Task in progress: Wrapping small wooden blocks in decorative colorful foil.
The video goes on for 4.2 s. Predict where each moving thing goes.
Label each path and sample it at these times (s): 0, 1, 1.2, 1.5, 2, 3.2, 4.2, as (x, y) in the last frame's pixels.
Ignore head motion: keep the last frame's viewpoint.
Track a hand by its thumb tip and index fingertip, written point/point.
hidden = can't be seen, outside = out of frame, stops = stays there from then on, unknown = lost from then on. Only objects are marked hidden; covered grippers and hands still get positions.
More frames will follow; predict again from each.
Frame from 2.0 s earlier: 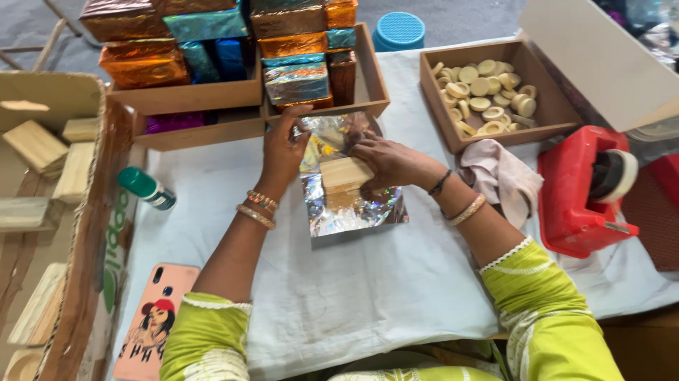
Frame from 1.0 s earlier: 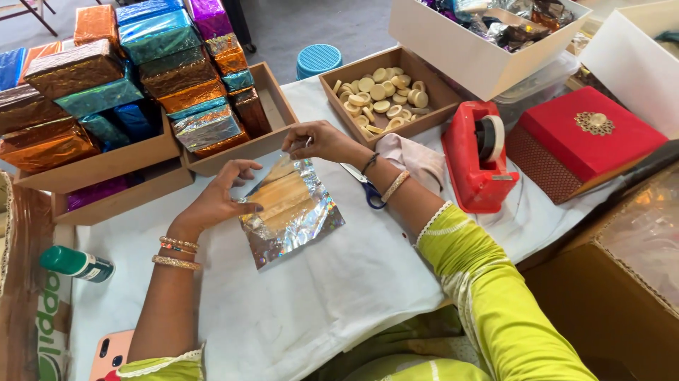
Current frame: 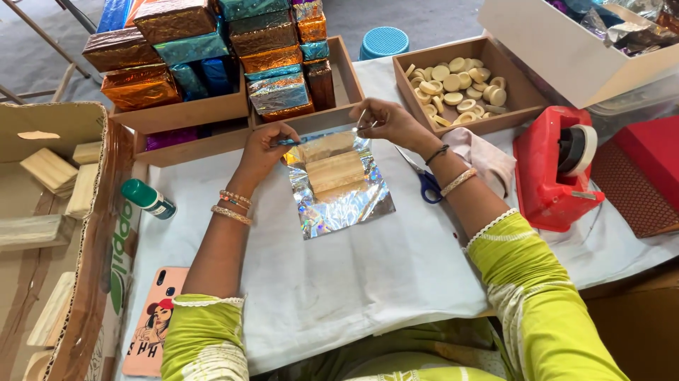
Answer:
blue and silver holographic foil sheet: (338, 183) (340, 185) (340, 187) (342, 190) (345, 195) stops
small wooden block: (335, 171) (335, 171) (335, 171) (335, 171) (341, 185) stops
left hand: (292, 145)/(296, 138) (291, 146)/(294, 150) (305, 152)/(300, 148) (305, 161)/(305, 147) (305, 189)/(311, 182) (325, 191)/(314, 184) (323, 189)/(312, 183)
right hand: (360, 134)/(356, 115) (363, 140)/(358, 134) (360, 141)/(357, 137) (364, 151)/(355, 136) (373, 176)/(369, 172) (364, 174)/(355, 157) (344, 178)/(339, 159)

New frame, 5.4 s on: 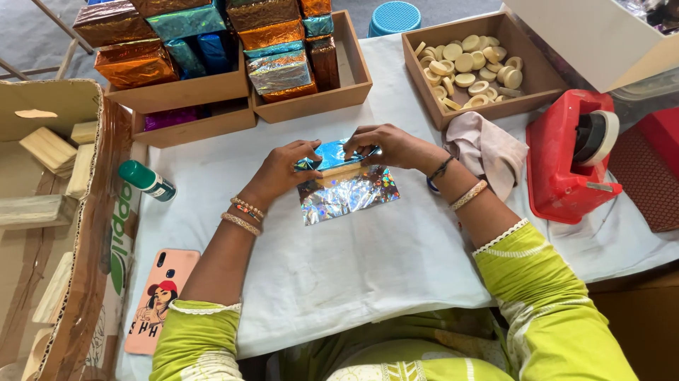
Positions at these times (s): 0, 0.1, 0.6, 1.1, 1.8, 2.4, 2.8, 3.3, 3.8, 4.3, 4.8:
blue and silver holographic foil sheet: (346, 181) (347, 180) (347, 178) (347, 177) (343, 177) (341, 178) (342, 177) (337, 158) (334, 161) stops
left hand: (321, 177)/(320, 145) (321, 177)/(317, 159) (323, 177)/(320, 161) (324, 176)/(338, 163) (322, 175)/(337, 163) (323, 176)/(337, 164) (322, 175)/(337, 164) (326, 178)/(339, 166) (329, 189)/(323, 156) (311, 162)/(299, 161) (298, 163)/(292, 161)
right hand: (361, 167)/(345, 156) (363, 167)/(345, 156) (366, 166)/(354, 158) (370, 162)/(363, 159) (359, 215)/(348, 200) (352, 207)/(352, 187) (354, 209)/(349, 196) (353, 164)/(349, 157) (344, 147)/(350, 141) (346, 151)/(343, 142) (343, 153)/(342, 141)

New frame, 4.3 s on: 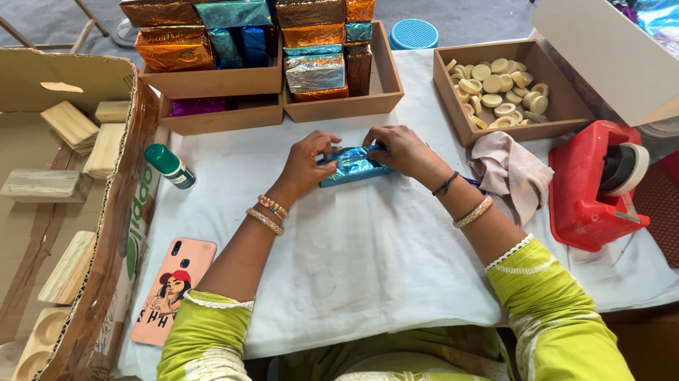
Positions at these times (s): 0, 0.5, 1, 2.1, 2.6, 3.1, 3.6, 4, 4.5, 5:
blue and silver holographic foil sheet: (354, 165) (355, 166) (358, 164) (367, 162) (366, 160) (364, 160) (369, 166) (374, 167) stops
left hand: (335, 162)/(324, 159) (321, 162)/(316, 160) (356, 178)/(364, 166) (356, 174)/(364, 164) (356, 174)/(366, 154) (351, 169)/(362, 156) (354, 167)/(367, 163) (358, 174)/(372, 162) stops
right hand: (370, 155)/(368, 146) (367, 157)/(366, 145) (369, 157)/(369, 146) (399, 150)/(401, 147) (416, 136)/(417, 128) (485, 143)/(489, 136) outside/(678, 228) (657, 213)/(654, 212) (640, 216)/(642, 218) (648, 229)/(652, 233)

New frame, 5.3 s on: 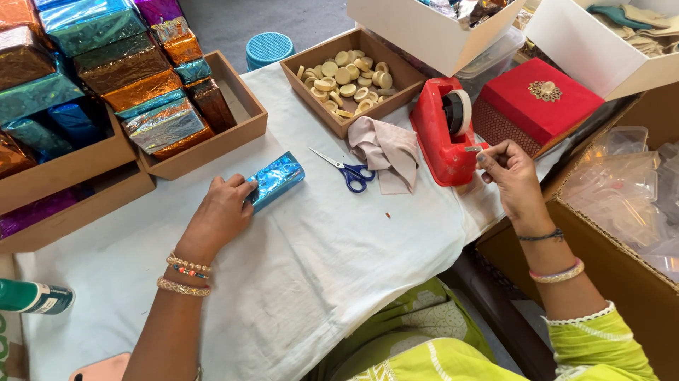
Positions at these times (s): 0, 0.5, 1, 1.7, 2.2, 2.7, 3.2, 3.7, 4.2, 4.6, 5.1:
strip of clear tape: (476, 148) (477, 158) (475, 158) (403, 155) (248, 159) (241, 176) (248, 179) (259, 172) (252, 176) (252, 176) hidden
left hand: (247, 203)/(256, 185) (247, 206)/(255, 188) (249, 208)/(255, 190) (248, 207)/(252, 185) (248, 208)/(261, 186) (245, 208)/(259, 182) (246, 209)/(260, 182) (245, 207)/(257, 183) (246, 199)/(246, 175) (262, 208)/(245, 176) (262, 208)/(244, 175)
right hand: (482, 155)/(487, 156) (476, 164)/(483, 166) (475, 163)/(481, 169) (410, 168)/(413, 164) (252, 168)/(260, 159) (249, 177)/(253, 172) (252, 180)/(245, 165) (260, 167)/(263, 170) (256, 180)/(252, 174) (253, 172)/(255, 174) (251, 145)/(256, 150)

